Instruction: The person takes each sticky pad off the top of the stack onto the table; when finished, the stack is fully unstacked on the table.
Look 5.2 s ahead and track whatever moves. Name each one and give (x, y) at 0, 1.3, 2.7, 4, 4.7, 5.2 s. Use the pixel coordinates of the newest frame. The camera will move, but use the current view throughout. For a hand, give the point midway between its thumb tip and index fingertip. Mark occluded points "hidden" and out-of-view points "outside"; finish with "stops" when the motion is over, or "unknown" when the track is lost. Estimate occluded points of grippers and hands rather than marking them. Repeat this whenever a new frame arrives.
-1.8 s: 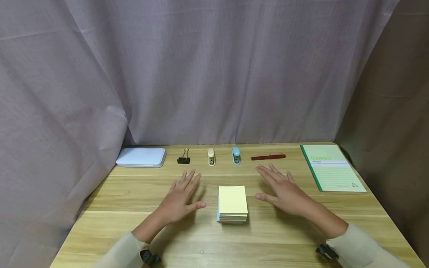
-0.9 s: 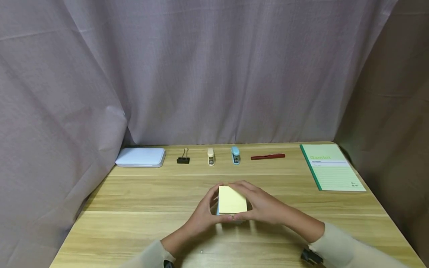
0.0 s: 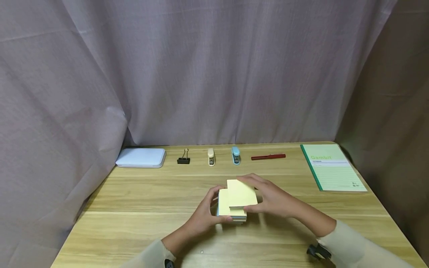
yellow sticky note pad: (242, 194) (243, 176) stops
yellow sticky note pad: (228, 205) (228, 205) (233, 202) (245, 196) (268, 173) (267, 175)
right hand: (245, 191) (248, 175) (241, 198) (251, 194) (274, 172) (273, 174)

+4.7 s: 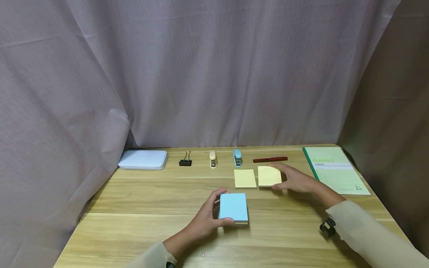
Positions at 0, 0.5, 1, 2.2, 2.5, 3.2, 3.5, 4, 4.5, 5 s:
blue sticky note pad: (234, 207) (234, 207) (234, 207) (234, 207) (234, 207) (237, 206) (249, 201) (285, 181) (292, 176) (292, 177)
right hand: (276, 174) (275, 176) (274, 175) (247, 202) (243, 205) (245, 203) (258, 198) (293, 179) (299, 174) (299, 177)

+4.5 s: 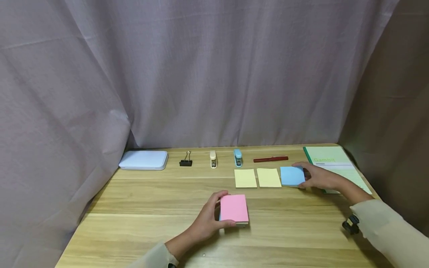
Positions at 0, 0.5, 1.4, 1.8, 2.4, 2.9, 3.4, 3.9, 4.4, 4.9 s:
pink sticky note pad: (235, 208) (235, 208) (235, 208) (235, 208) (234, 208) (235, 207) (256, 203) (264, 205) stops
right hand: (300, 174) (300, 176) (276, 185) (254, 200) (242, 207) (244, 206) (263, 202) (271, 203) stops

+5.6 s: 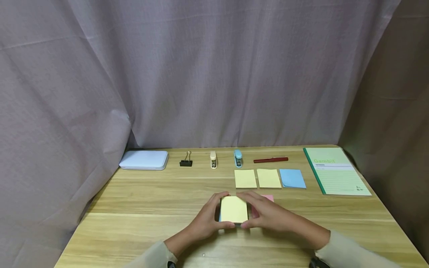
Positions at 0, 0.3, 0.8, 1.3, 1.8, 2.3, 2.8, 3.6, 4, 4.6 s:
yellow sticky note pad: (234, 209) (234, 210) (234, 209) (235, 209) (255, 209) (291, 205) (296, 206) stops
right hand: (245, 207) (242, 208) (243, 208) (244, 207) (262, 206) (295, 203) (302, 205) (287, 202) (259, 205) (243, 207)

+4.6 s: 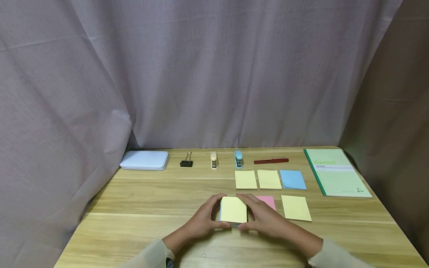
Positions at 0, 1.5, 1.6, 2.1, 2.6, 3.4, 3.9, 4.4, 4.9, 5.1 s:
yellow sticky note pad: (234, 209) (267, 244) stops
yellow sticky note pad: hidden (234, 210) (234, 210) (234, 210) (234, 210) (234, 210) (233, 210) (234, 209) (241, 208) (248, 212)
right hand: (243, 208) (274, 241) (274, 241) (274, 241) (272, 230) (245, 209) (242, 209) (243, 208) (249, 206) (256, 210)

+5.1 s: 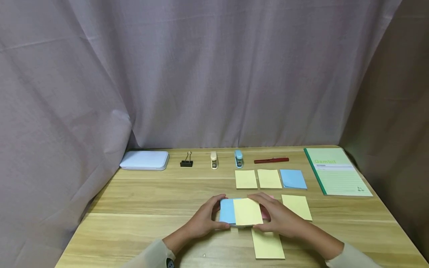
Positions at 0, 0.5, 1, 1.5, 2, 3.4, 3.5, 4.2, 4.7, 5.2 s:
yellow sticky note pad: (248, 211) (281, 228) (303, 241) (302, 241) (300, 244) stops
blue sticky note pad: (228, 211) (228, 211) (228, 211) (228, 211) (228, 211) (234, 211) (238, 210) (295, 214) (333, 219) (335, 219)
right hand: (256, 209) (287, 224) (309, 238) (308, 238) (289, 219) (244, 209) (247, 208) (302, 212) (340, 217) (341, 217)

